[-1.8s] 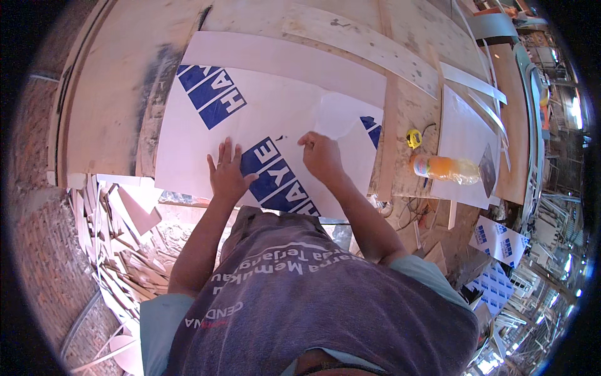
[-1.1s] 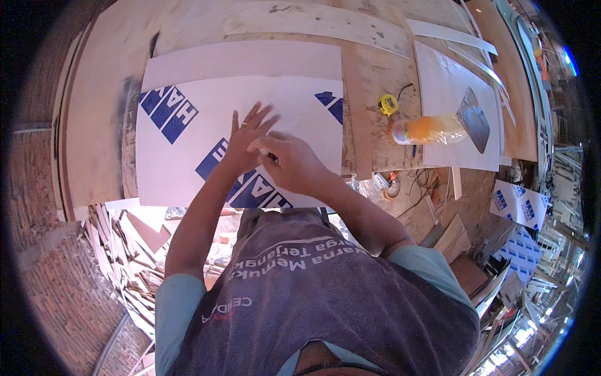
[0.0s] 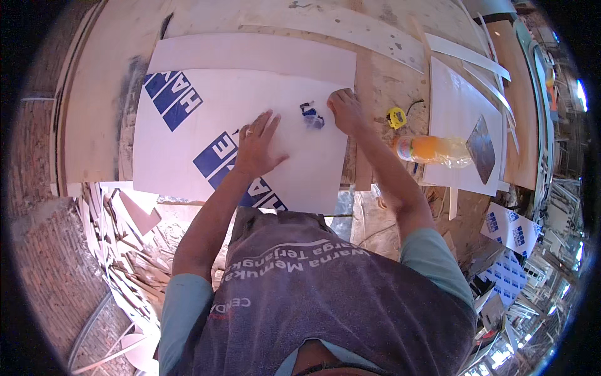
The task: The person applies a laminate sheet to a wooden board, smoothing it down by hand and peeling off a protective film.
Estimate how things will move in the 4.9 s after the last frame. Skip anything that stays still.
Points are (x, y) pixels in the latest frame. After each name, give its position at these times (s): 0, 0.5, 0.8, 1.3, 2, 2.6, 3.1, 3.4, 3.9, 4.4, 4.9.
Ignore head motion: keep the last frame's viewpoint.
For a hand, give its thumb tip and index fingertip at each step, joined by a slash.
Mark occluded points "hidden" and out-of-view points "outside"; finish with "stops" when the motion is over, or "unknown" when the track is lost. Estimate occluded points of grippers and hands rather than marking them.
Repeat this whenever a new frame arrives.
clear protective film with blue logos: (246, 139) (246, 138) (254, 136) (262, 144) (253, 152) (228, 161) (182, 147) (191, 132) (210, 125) (209, 126) (203, 126)
left hand: (283, 153)/(280, 122) (287, 163)/(277, 114) (288, 163)/(279, 112) (305, 152)/(311, 142) (276, 171)/(277, 129) (238, 193)/(230, 142) (228, 184)/(223, 137) (237, 156)/(230, 131) (264, 120)/(244, 105) (252, 130)/(246, 118) (244, 115)/(235, 99)
right hand: (334, 106)/(331, 102) (335, 117)/(334, 114) (330, 142)/(330, 140) (314, 162)/(315, 154) (323, 173)/(327, 169) (292, 161)/(297, 167) (209, 103)/(209, 119) (191, 145)/(198, 148) (287, 114)/(297, 107) (275, 84)/(282, 91) (223, 120)/(232, 122)

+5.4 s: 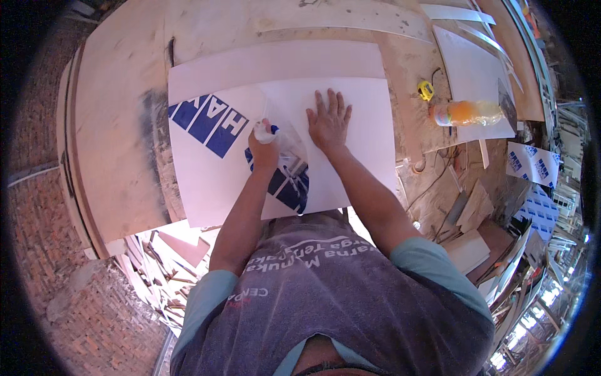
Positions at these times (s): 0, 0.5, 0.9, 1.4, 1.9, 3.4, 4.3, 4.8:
clear protective film with blue logos: (249, 149) (230, 154) (198, 188) (142, 295) (251, 216) (209, 251) (167, 256) (178, 252)
left hand: (271, 124)/(271, 129) (173, 194)/(180, 193) (135, 252)/(139, 248) (147, 360)/(147, 358) (208, 302)/(205, 295) (178, 340)/(169, 333) (237, 326)/(239, 324) (199, 318)/(198, 318)

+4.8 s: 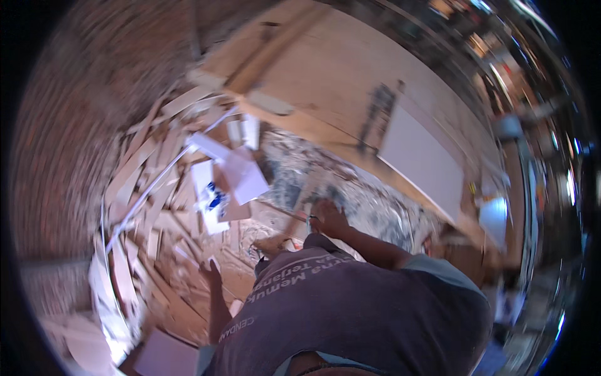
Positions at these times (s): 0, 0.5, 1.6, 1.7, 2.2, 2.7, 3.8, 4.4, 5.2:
white laminated board: (427, 155) (427, 155) (415, 164) (415, 165) (409, 163) stops
left hand: (212, 258)/(202, 260) (359, 171)/(352, 150) (400, 160)/(400, 139) (400, 160)/(401, 139) (412, 155)/(411, 138) (413, 157)/(412, 140) (422, 158)/(418, 139) (373, 161)/(368, 158) (371, 162)/(367, 166)
right hand: (312, 222)/(322, 204) (414, 189)/(428, 187) (444, 218)/(445, 225) (444, 218)/(445, 225) (445, 197)/(452, 191) (450, 168)/(458, 166) (418, 135)/(426, 126) (387, 113)/(392, 101) (394, 134)/(402, 124)

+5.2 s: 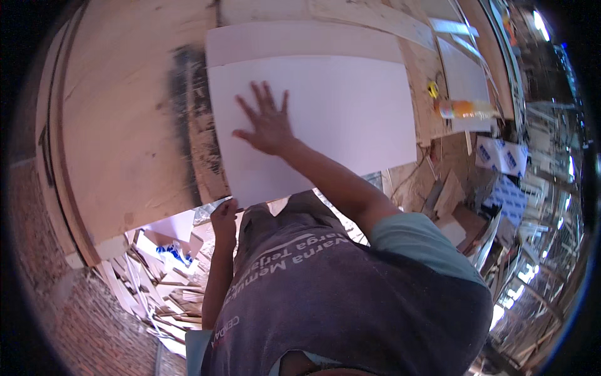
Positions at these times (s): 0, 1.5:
right hand: (237, 136)/(243, 99) (403, 143)/(404, 146)

